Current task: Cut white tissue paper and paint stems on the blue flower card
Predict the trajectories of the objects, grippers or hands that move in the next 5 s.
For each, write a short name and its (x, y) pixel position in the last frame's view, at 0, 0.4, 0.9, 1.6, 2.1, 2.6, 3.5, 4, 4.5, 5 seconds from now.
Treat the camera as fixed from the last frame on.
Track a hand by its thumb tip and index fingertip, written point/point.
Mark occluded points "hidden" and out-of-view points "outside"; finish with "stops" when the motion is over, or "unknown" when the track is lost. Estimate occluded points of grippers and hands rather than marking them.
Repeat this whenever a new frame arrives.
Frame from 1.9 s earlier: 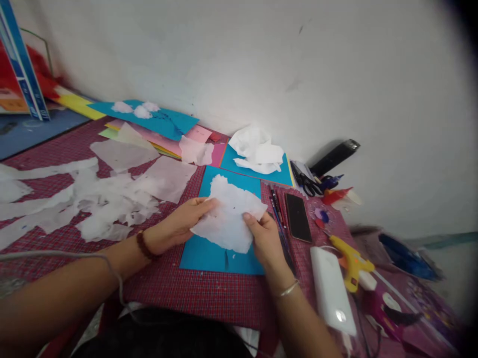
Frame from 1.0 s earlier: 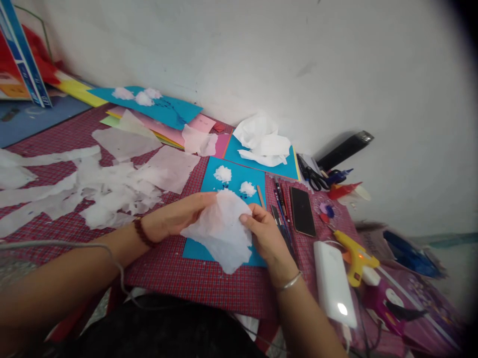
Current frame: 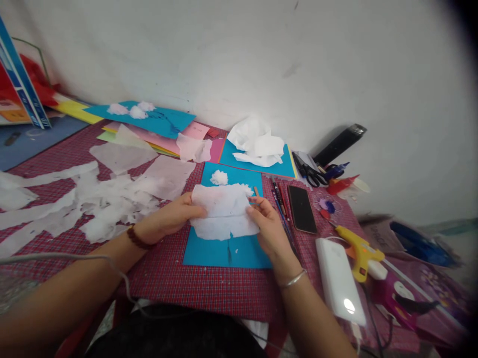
white tissue paper sheet: (223, 211) (226, 217) (224, 219) (224, 227) (216, 244) (215, 243) stops
left hand: (224, 216)/(235, 204) (232, 211)/(235, 188) (225, 199)/(229, 188) (223, 221)/(227, 202) (201, 250)/(222, 239) (195, 249)/(216, 252) (202, 244)/(193, 262) (199, 244)/(194, 250) (202, 246)/(193, 262) (202, 244)/(191, 258)
right hand: (262, 206)/(266, 200) (258, 210)/(263, 194) (262, 222)/(255, 195) (262, 225)/(258, 211) (273, 268)/(265, 250) (272, 270)/(256, 264) (263, 272)/(248, 256) (250, 252)/(251, 260) (256, 254)/(257, 263) (252, 246)/(254, 255)

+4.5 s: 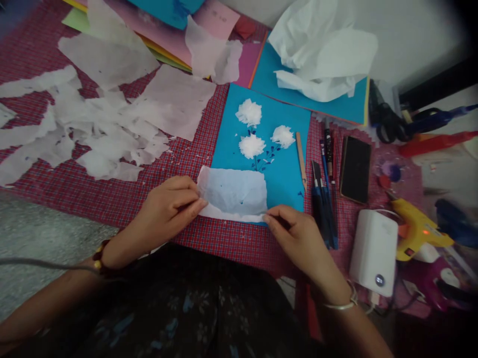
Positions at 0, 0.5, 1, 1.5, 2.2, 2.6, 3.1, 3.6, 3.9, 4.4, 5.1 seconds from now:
left hand: (219, 198)/(210, 212) (218, 195)/(207, 207) (218, 198)/(210, 203) (212, 194)/(218, 192) (219, 197)/(209, 205) (214, 197)/(225, 181) (219, 203)/(245, 204) (223, 209)/(243, 215) (211, 217)/(224, 218) (205, 212)/(213, 209) (263, 211)/(257, 200)
right hand: (282, 214)/(281, 223) (279, 204)/(280, 213) (278, 204)/(281, 213) (279, 205)/(281, 212) (277, 205)/(279, 210) (277, 204)/(278, 201) (261, 240)/(251, 215) (248, 248)/(244, 215) (255, 243)/(248, 215) (264, 238)/(259, 213) (337, 225)/(345, 204)

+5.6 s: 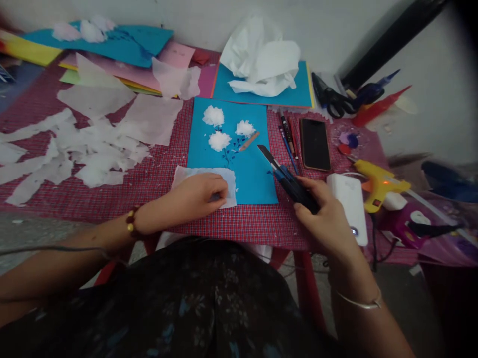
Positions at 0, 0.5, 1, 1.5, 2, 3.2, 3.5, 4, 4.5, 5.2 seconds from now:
white tissue paper sheet: (205, 185) (205, 186) (208, 186) (208, 187) (208, 187) (223, 188) (234, 179) (222, 180) (206, 172) (200, 171)
black and blue utility knife: (290, 181) (262, 202) (263, 206) (262, 207) (268, 223) (289, 215) (291, 213) (288, 210) (276, 194) (263, 190)
left hand: (238, 197)/(234, 202) (241, 197)/(238, 203) (243, 190)/(239, 190) (231, 223)/(253, 202) (231, 224)/(251, 195) (263, 178)/(266, 184) (258, 186)/(253, 173) (232, 187)/(242, 180) (231, 179)/(229, 179) (225, 189)/(233, 181)
right hand: (311, 201)/(309, 177) (290, 212)/(284, 197) (289, 212)/(281, 196) (290, 214)/(280, 196) (295, 231)/(287, 211) (316, 227)/(313, 211) (319, 224)/(317, 208) (316, 220)/(316, 205) (305, 203)/(305, 187) (291, 198)/(290, 183)

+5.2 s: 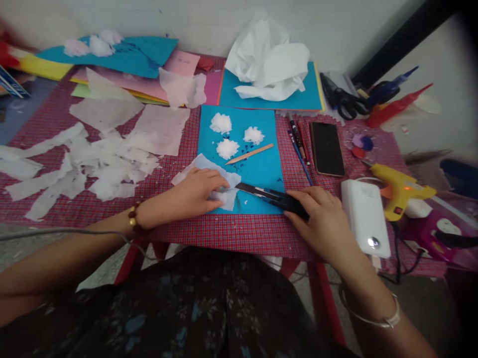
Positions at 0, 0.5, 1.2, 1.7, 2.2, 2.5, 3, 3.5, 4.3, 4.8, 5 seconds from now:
white tissue paper sheet: (210, 181) (223, 178) (217, 188) (218, 194) (217, 209) (223, 198) (224, 180) (230, 178) stops
black and blue utility knife: (273, 198) (279, 184) (271, 205) (276, 199) (290, 208) (280, 206) (273, 199) (270, 203) (267, 205) (269, 204) (271, 204)
left hand: (236, 199)/(244, 191) (254, 185)/(252, 192) (238, 214)/(245, 213) (238, 236)/(241, 232) (246, 184)/(250, 190) (247, 170)/(248, 170) (252, 214)/(249, 206) (249, 184)/(246, 191) (249, 208)/(254, 190) (239, 182)/(233, 188) (234, 178)/(229, 187)
right hand: (304, 207)/(302, 192) (309, 194)/(308, 180) (301, 217)/(299, 202) (305, 212)/(304, 196) (315, 220)/(316, 203) (309, 216)/(308, 200) (302, 208)/(299, 192) (296, 209)/(292, 194) stops

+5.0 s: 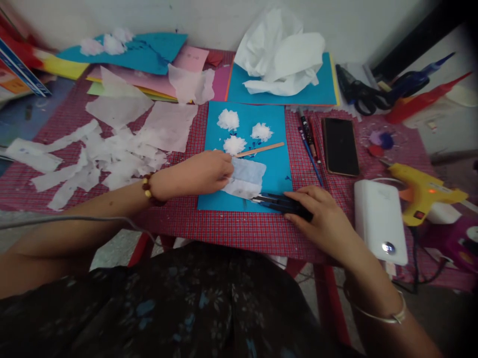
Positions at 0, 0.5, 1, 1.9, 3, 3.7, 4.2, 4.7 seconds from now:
white tissue paper sheet: (238, 177) (236, 175) (231, 174) (230, 180) (225, 180) (225, 181) stops
black and blue utility knife: (276, 202) (277, 202) (276, 205) (280, 207) (275, 207) (281, 219) (281, 219) (279, 213)
left hand: (240, 175)/(235, 183) (250, 186)/(256, 188) (255, 199)/(261, 200) (244, 180)/(246, 179) (265, 180)/(269, 176) (269, 187)/(275, 168) (258, 188)/(269, 173) (258, 188)/(272, 174)
right hand: (304, 209)/(297, 193) (305, 208)/(297, 194) (306, 212)/(297, 197) (308, 213)/(302, 198) (302, 213)/(297, 196) (305, 228)/(301, 210) (306, 228)/(301, 211) (301, 219)/(297, 202)

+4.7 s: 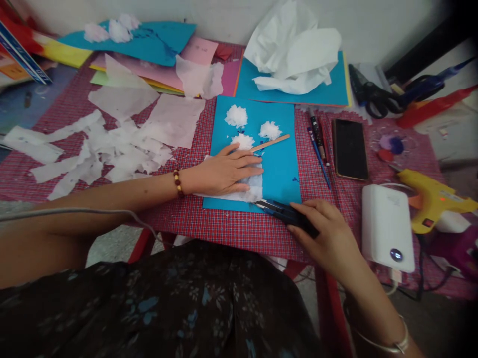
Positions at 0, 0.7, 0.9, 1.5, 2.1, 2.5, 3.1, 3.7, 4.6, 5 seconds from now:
black and blue utility knife: (285, 214) (284, 221) (289, 225) (291, 218) (289, 215) (281, 211) (277, 227) (279, 213) (271, 228) (301, 236)
left hand: (265, 188)/(280, 174) (264, 189)/(281, 175) (264, 187)/(280, 175) (268, 199)/(283, 178) (265, 180)/(275, 167) (264, 181)/(276, 168) (264, 182)/(276, 168) (263, 181)/(276, 168) (263, 180)/(276, 166) (268, 187)/(275, 186)
right hand: (308, 221)/(304, 204) (302, 227)/(298, 209) (309, 233)/(305, 214) (313, 226)/(312, 208) (310, 223)/(308, 206) (301, 217)/(298, 200) (301, 237)/(301, 219) (300, 217)/(294, 199) (299, 241)/(296, 223) (327, 252)/(327, 231)

